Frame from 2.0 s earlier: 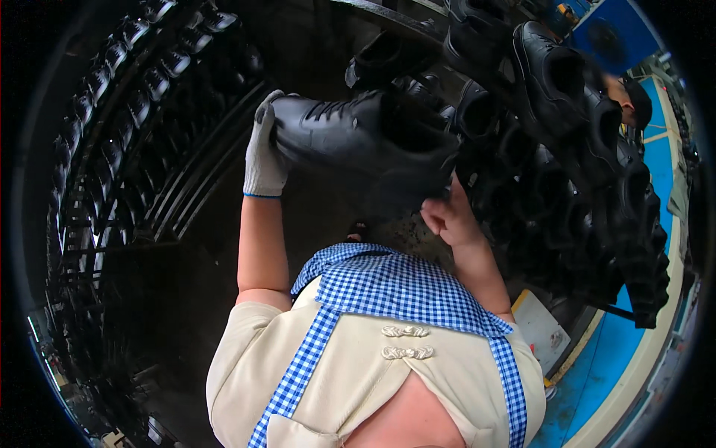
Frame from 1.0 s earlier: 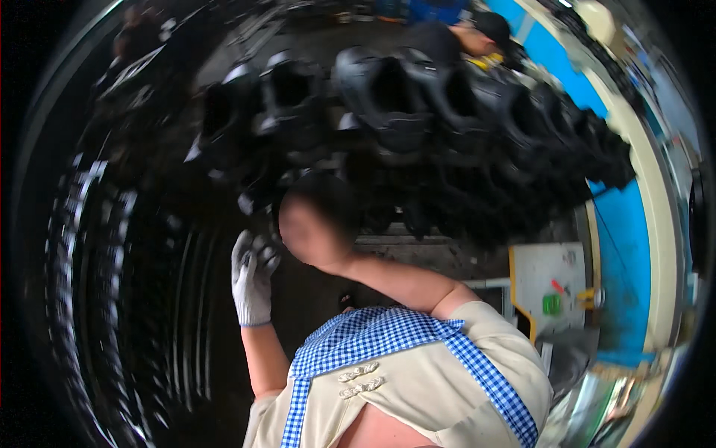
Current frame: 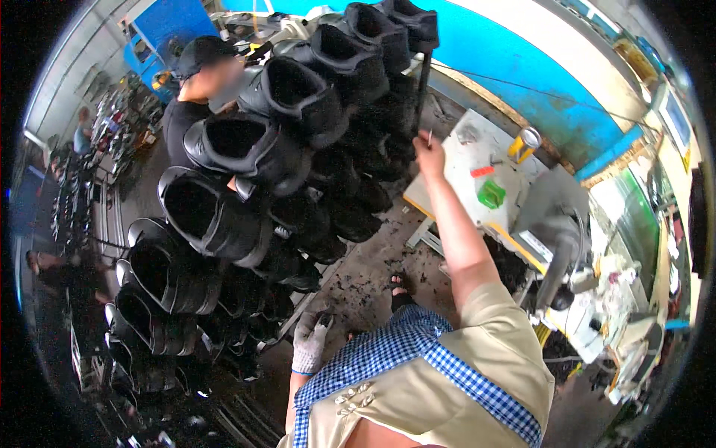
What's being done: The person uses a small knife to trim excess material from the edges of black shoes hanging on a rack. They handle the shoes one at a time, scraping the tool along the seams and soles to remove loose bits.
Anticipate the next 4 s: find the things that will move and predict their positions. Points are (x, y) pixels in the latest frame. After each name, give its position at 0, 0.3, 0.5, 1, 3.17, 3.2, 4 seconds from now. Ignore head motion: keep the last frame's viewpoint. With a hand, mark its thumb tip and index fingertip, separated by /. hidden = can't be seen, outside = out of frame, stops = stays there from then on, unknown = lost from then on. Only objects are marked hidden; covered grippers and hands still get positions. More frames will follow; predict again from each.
black lace-up shoe: hidden (395, 118) (390, 116) (462, 118) (400, 262) (401, 261) (394, 242)
small yellow-handled knife: (430, 139) hidden hidden hidden (435, 266) (436, 265) (449, 263)
left hand: (324, 327)/(323, 305) (341, 299)/(338, 285) (353, 297)/(348, 282) (368, 292)/(371, 277) (399, 284)/(402, 256) (402, 284)/(405, 257) (411, 280)/(414, 262)
right hand: (415, 139)/(420, 134) (399, 113)/(407, 94) (394, 116)/(403, 94) (462, 142)/(499, 127) (454, 291)/(445, 272) (456, 295)/(446, 275) (456, 293)/(455, 271)

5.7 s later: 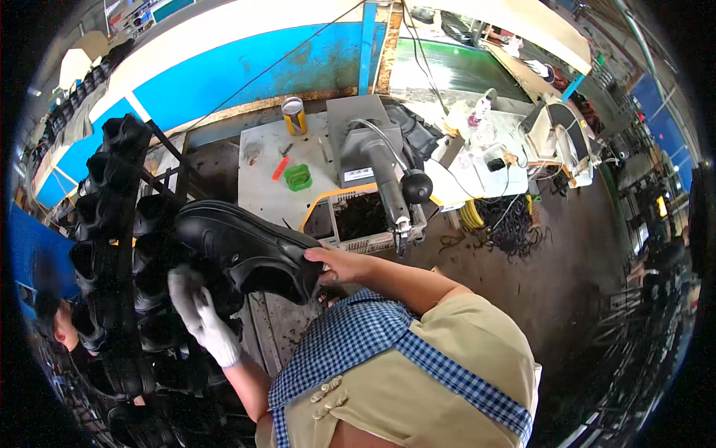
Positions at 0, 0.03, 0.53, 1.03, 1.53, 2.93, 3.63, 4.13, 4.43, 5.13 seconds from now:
black lace-up shoe: (248, 251) (246, 251) (235, 299) (243, 330) (242, 340) (265, 335) (274, 334) (257, 328) (256, 329) (257, 336)
small yellow-handled knife: hidden hidden hidden (232, 278) (230, 304) (261, 287) (275, 310) (259, 292) (256, 291) (259, 311)
left hand: (210, 293)/(191, 276) (193, 288)/(171, 273) (195, 289)/(174, 273) (236, 316)/(216, 284) (234, 325)/(210, 293) (270, 317)/(254, 290) (278, 304)/(264, 279) (256, 311)/(238, 283) (255, 312)/(229, 283) (255, 316)/(237, 290)
right hand: (305, 267)/(292, 249) (307, 272)/(292, 250) (297, 264)/(296, 269) (246, 282)/(223, 274) (258, 296)/(229, 304) (274, 293)/(268, 285) (287, 289)/(280, 282) (283, 289)/(253, 286) (281, 287)/(249, 290) (269, 299)/(254, 298)

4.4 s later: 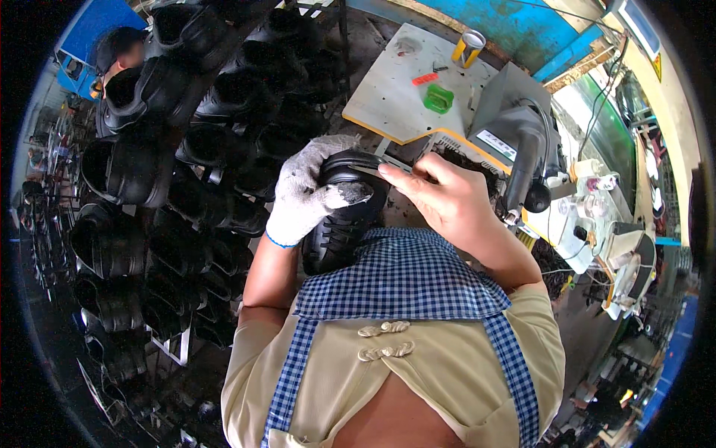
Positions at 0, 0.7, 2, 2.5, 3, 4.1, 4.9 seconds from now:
black lace-up shoe: (345, 213) (340, 221) (347, 231) (318, 163) (381, 148) (337, 137) (327, 158)
small yellow-handled knife: (383, 175) (372, 199) (389, 198) (417, 196) (428, 202) hidden (367, 181)
left hand: (363, 196)/(349, 144) (362, 200)/(353, 158) (380, 218)/(375, 175) (237, 133)/(259, 107) (277, 122)/(287, 109) (325, 133)/(325, 121) (352, 187)/(348, 166)
right hand: (408, 191)/(381, 170) (392, 194)/(382, 182) (405, 201)/(406, 190) (414, 207)/(421, 181) (440, 193)/(449, 155) (391, 194)/(410, 126) (379, 174)/(378, 158)

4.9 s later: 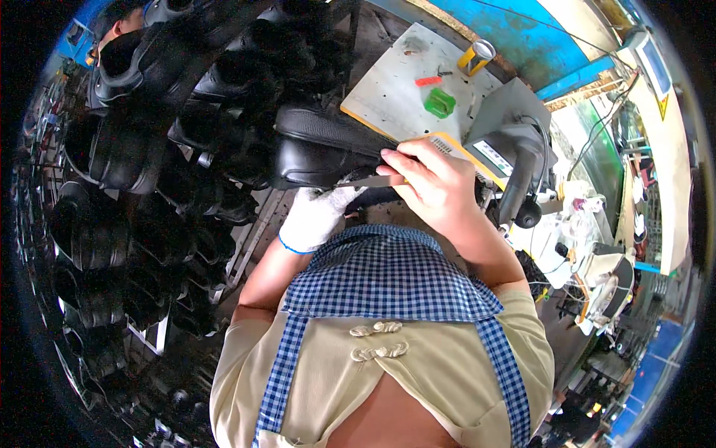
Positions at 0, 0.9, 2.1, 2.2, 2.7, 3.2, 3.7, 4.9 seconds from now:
black lace-up shoe: (333, 151) (329, 158) (331, 163) (328, 164) (329, 163) (328, 162) (359, 167) (368, 122)
small yellow-handled knife: (375, 181) (363, 181) (379, 182) (381, 187) (384, 177) (365, 171) (466, 154) hidden
left hand: (356, 185)/(353, 162) (356, 189)/(355, 180) (356, 196)/(355, 186) (355, 200)/(355, 188) (353, 194)/(354, 177) (351, 192)/(354, 180) (351, 184)/(349, 161) (335, 130)/(359, 124)
right hand: (387, 175)/(390, 159) (382, 169)/(381, 156) (382, 169)/(389, 161) (381, 169)/(387, 161) (380, 175)/(382, 155) (380, 170)/(381, 159) (443, 167)/(450, 160) (389, 199)/(417, 147)

